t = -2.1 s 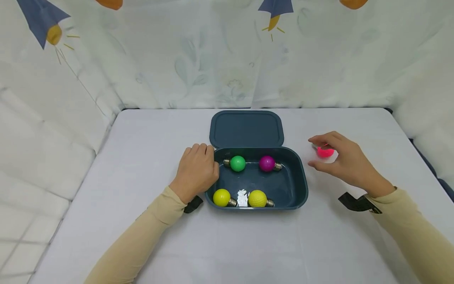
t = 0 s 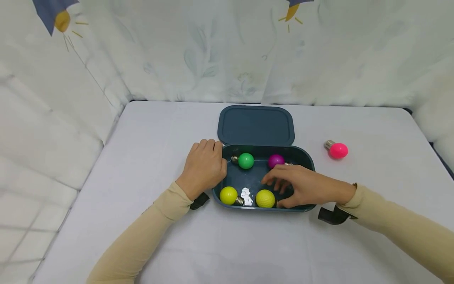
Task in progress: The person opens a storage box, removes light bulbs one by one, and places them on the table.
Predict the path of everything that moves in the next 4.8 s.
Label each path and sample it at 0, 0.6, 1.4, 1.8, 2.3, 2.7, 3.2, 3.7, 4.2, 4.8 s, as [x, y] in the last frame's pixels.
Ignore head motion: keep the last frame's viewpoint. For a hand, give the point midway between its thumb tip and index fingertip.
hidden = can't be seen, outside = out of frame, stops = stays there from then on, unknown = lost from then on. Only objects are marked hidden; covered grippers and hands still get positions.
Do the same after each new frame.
yellow light bulb: [266, 199] [266, 199] [265, 199] [265, 199] [266, 198] [269, 195] [276, 191] [282, 188] [291, 182] [297, 174]
right hand: [265, 197] [262, 200] [260, 200] [259, 200] [260, 201] [264, 197] [272, 195] [279, 190] [287, 184] [295, 176]

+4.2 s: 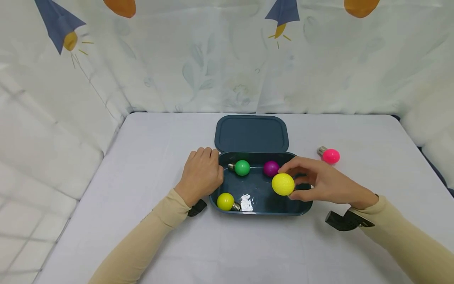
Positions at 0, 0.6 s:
yellow light bulb: [283, 185] [289, 177]
right hand: [280, 187] [287, 180]

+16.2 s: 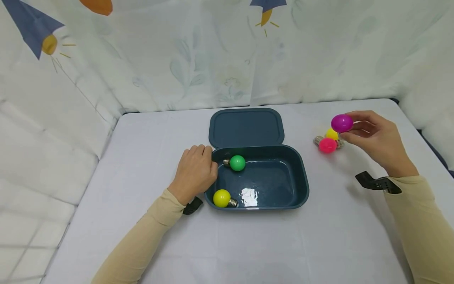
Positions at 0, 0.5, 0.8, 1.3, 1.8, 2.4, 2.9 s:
purple light bulb: [342, 124] [351, 124] [352, 126] [353, 128] [350, 132] stops
right hand: [342, 126] [349, 128] [351, 129] [350, 130] [349, 132] [352, 131] [355, 129]

